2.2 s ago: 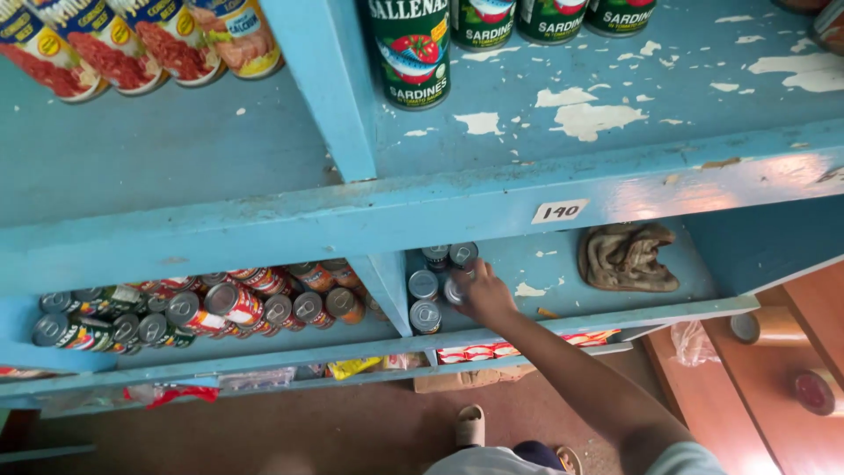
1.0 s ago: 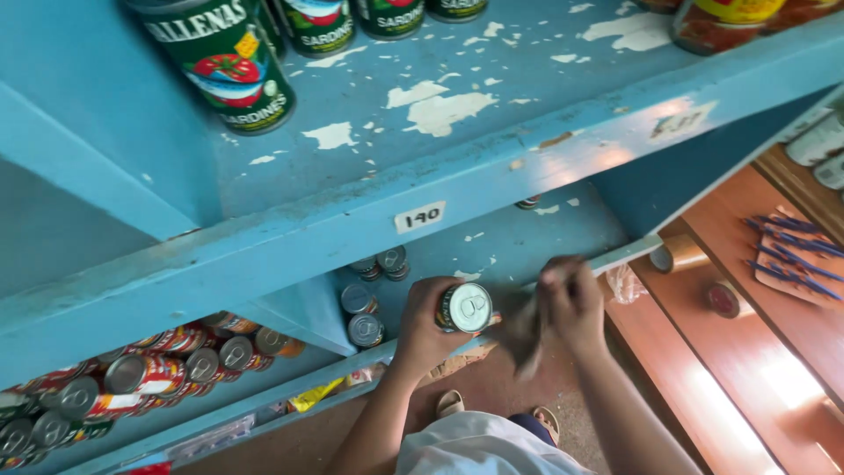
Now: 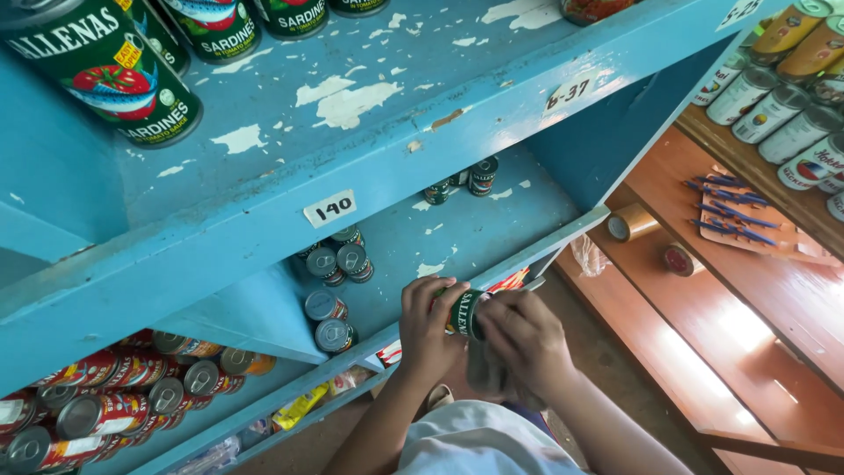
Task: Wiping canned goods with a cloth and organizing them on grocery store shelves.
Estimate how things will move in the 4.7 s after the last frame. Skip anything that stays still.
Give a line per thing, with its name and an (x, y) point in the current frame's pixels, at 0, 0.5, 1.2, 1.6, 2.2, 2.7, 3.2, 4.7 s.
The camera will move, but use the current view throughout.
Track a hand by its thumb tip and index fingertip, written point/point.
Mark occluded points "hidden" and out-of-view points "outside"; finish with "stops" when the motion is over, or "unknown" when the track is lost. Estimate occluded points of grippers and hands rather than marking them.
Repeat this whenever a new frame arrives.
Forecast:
green Sallenas sardine can: (467, 314) (456, 318) (444, 323) (434, 326) (435, 319) (455, 300) (511, 285) (572, 274)
gray-brown wiping cloth: (491, 365) (482, 354) (476, 376) (468, 375) (477, 400) (531, 307) (561, 308) (647, 304)
left hand: (466, 328)/(467, 286) (458, 316)/(455, 286) (439, 334)/(439, 293) (441, 318)/(430, 296) (436, 326)/(429, 291) (453, 305)/(454, 277) (512, 283)/(516, 265) (579, 287)/(576, 244)
right hand: (486, 327)/(480, 311) (478, 328)/(473, 313) (460, 325)/(458, 310) (453, 319)/(459, 311) (452, 344)/(444, 329) (492, 340)/(474, 322) (560, 308)/(553, 296) (613, 292)/(630, 286)

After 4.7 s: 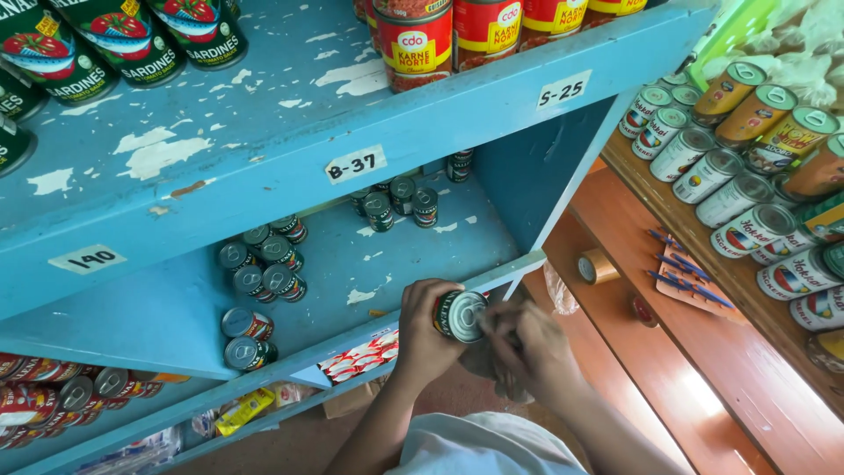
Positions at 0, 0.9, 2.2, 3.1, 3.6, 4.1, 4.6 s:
green Sallenas sardine can: (459, 317) (458, 311) (475, 340) (500, 314) (496, 314) (499, 319) (530, 317)
gray-brown wiping cloth: (498, 359) (487, 361) (470, 410) (511, 387) (512, 376) (518, 382) (571, 365)
left hand: (470, 329)/(461, 288) (468, 323)/(458, 283) (463, 356)/(485, 317) (498, 330)/(504, 288) (498, 323)/(498, 290) (499, 326)/(501, 292) (536, 327)/(533, 291)
right hand: (492, 339)/(505, 336) (483, 322)/(486, 302) (473, 374)/(476, 356) (513, 344)/(514, 327) (509, 341)/(509, 325) (512, 346)/(513, 328) (542, 352)/(542, 333)

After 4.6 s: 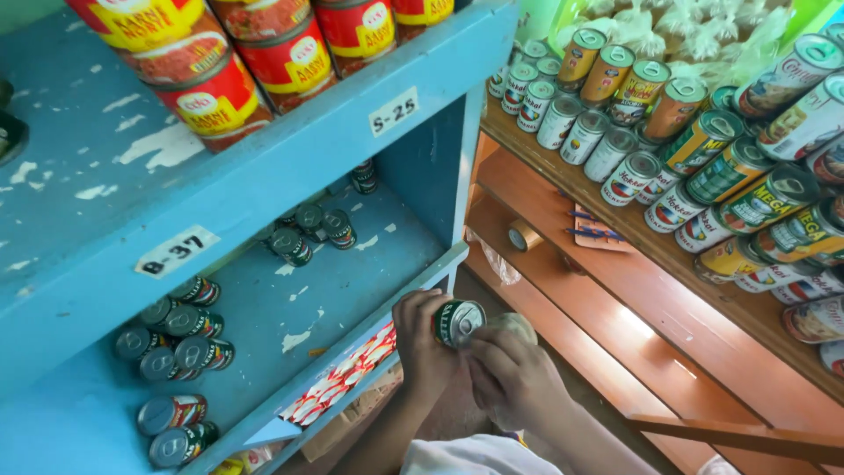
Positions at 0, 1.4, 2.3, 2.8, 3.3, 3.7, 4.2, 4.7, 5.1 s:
green Sallenas sardine can: (458, 323) (522, 311) (556, 309) (549, 304) (525, 311) (520, 325) (490, 331) (433, 339) (397, 343)
gray-brown wiping cloth: (501, 363) (591, 353) (629, 349) (601, 337) (609, 325) (581, 379) (559, 392) (500, 393) (461, 372)
left hand: (467, 330)/(452, 299) (523, 315)/(512, 288) (557, 309)/(552, 285) (544, 306)/(555, 281) (528, 305)/(531, 292) (519, 321)/(530, 305) (496, 337)/(493, 310) (433, 344)/(423, 317) (417, 337)/(381, 320)
right hand: (473, 358)/(467, 341) (559, 320)/(554, 308) (603, 342)/(595, 320) (600, 337)/(581, 305) (602, 322)/(596, 307) (568, 346)/(560, 332) (540, 362)/(532, 351) (471, 371)/(459, 360) (464, 327)/(452, 331)

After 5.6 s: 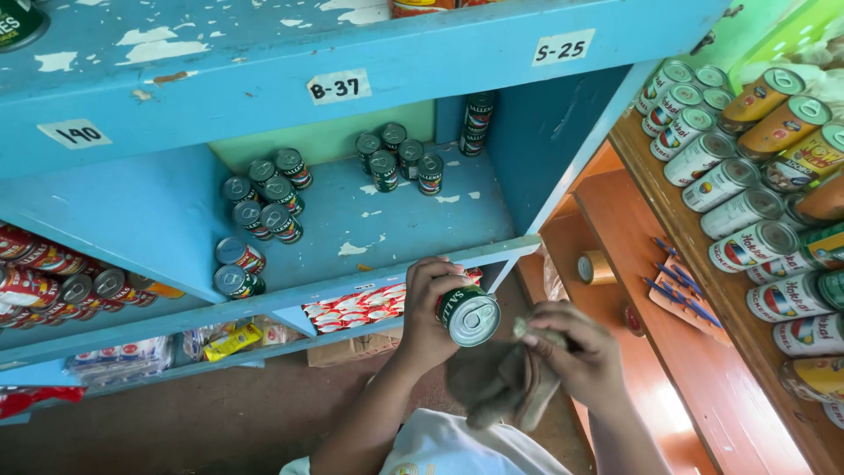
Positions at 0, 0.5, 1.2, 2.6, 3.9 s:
green Sallenas sardine can: (467, 314) (478, 312) (497, 322) (482, 310) (481, 310)
gray-brown wiping cloth: (505, 383) (511, 394) (527, 406) (513, 375) (519, 389)
left hand: (482, 312)/(466, 280) (484, 316)/(479, 288) (502, 329)/(497, 291) (489, 322)/(485, 286) (481, 317)/(482, 283)
right hand: (527, 341)/(530, 326) (495, 357)/(488, 342) (518, 338)/(513, 323) (505, 341)/(500, 327) (501, 348)/(494, 329)

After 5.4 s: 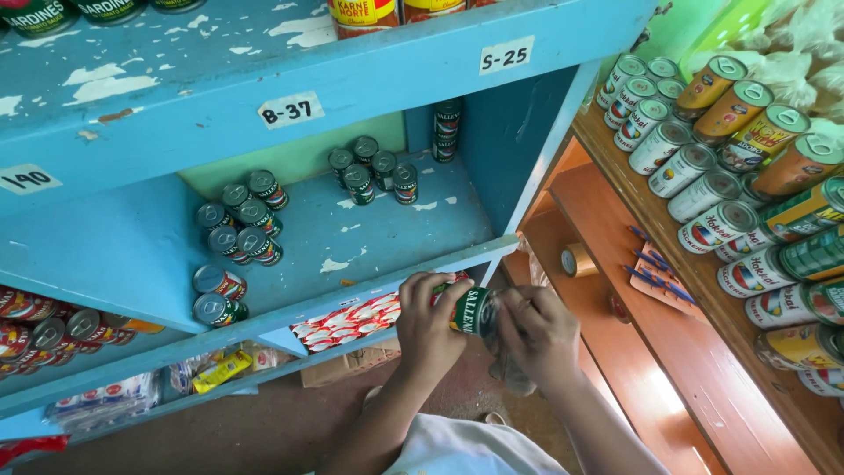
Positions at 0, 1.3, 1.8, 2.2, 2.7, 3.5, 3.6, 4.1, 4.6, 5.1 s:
green Sallenas sardine can: (470, 310) (370, 296) (335, 284) (298, 294) (257, 314) (274, 350) (279, 356) (302, 346) (291, 360) (293, 325)
gray-brown wiping cloth: (510, 362) (411, 354) (365, 347) (378, 354) (265, 365) (291, 377) (295, 380) (318, 379) (332, 369) (306, 365)
left hand: (459, 316)/(471, 283) (376, 307)/(364, 268) (339, 298)/(327, 260) (317, 313)/(305, 276) (219, 323)/(272, 295) (250, 313)/(289, 333) (261, 310)/(292, 326) (280, 307)/(316, 326) (265, 351)/(325, 336) (296, 334)/(300, 299)
right hand: (501, 308)/(501, 297) (389, 303)/(384, 290) (345, 307)/(341, 295) (416, 310)/(414, 302) (270, 333)/(263, 318) (286, 336)/(288, 332) (284, 335)/(286, 331) (305, 332)/(309, 326) (328, 338)/(333, 337) (302, 323)/(306, 312)

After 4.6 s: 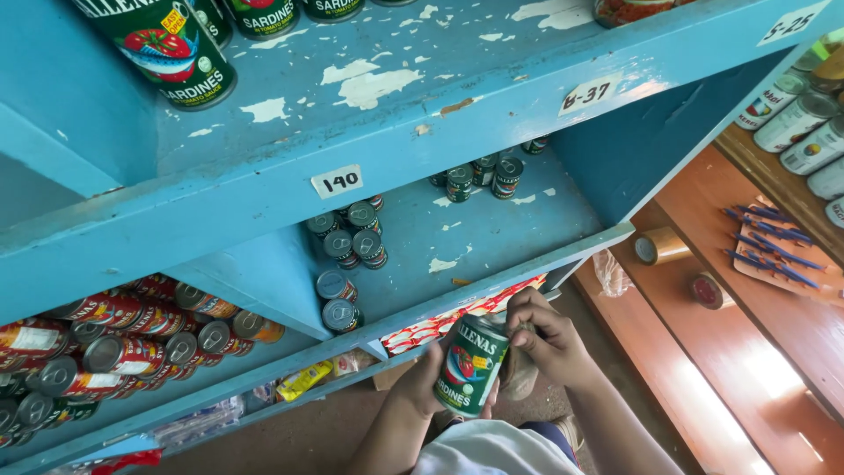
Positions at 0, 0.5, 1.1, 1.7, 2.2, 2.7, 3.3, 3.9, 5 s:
green Sallenas sardine can: (471, 364) (459, 328) (457, 333) (450, 347) (452, 344) (492, 335) (700, 364) (840, 442) (653, 358)
gray-brown wiping cloth: (518, 372) (490, 369) (490, 365) (488, 386) (494, 379) (536, 362) (737, 440) outside (679, 406)
left hand: (445, 357)/(497, 338) (468, 338)/(457, 301) (444, 333)/(454, 301) (467, 378)/(456, 313) (456, 368)/(460, 300) (487, 321)/(514, 306) (709, 373)/(713, 330) outside (657, 321)/(693, 358)
right hand: (509, 340)/(510, 339) (476, 326)/(479, 314) (480, 334)/(484, 321) (472, 348)/(473, 338) (480, 351)/(479, 335) (530, 329)/(533, 317) (724, 392)/(735, 381) outside (705, 372)/(710, 362)

